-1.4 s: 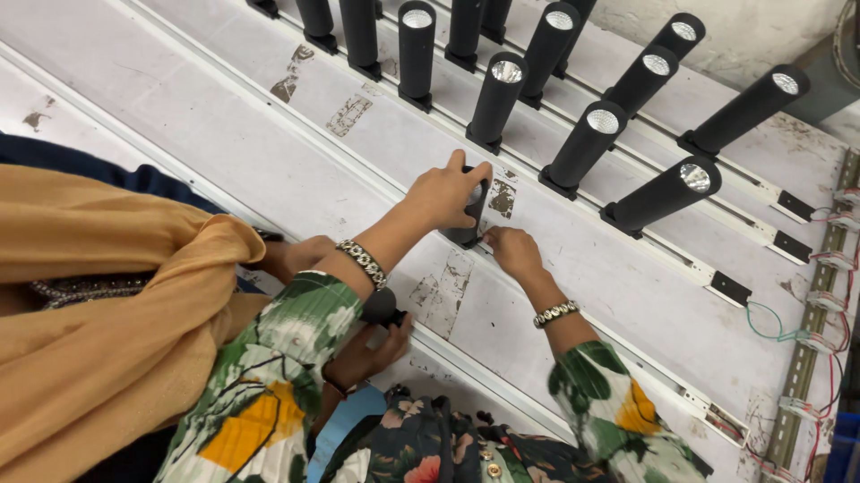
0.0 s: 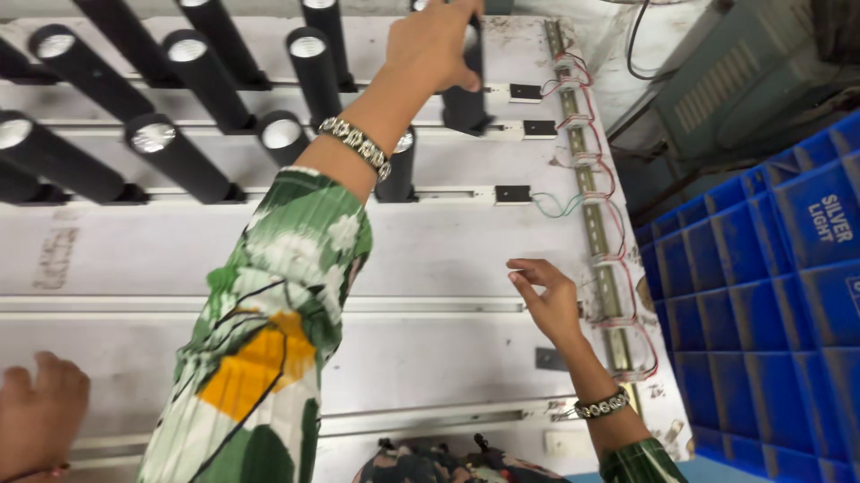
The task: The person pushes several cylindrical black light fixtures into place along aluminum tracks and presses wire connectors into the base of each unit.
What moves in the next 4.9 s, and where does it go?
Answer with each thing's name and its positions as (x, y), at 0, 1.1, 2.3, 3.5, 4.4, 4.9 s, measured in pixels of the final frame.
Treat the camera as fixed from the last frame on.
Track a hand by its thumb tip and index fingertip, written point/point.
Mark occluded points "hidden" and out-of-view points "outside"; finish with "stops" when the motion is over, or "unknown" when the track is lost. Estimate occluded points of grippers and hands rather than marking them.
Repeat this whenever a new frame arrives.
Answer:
black cylindrical light fixture: (464, 78) (404, 75) (412, 80) (411, 88) stops
left hand: (473, 87)/(471, 13) (408, 82)/(398, 8) (420, 91)/(414, 27) (415, 84)/(413, 34) (422, 87)/(411, 24) (429, 226)/(412, 193)
right hand: (511, 274)/(512, 261) (456, 186)/(456, 177) (442, 128)/(447, 90) (440, 138)/(442, 106) (424, 133)/(440, 116) (497, 222)/(504, 208)

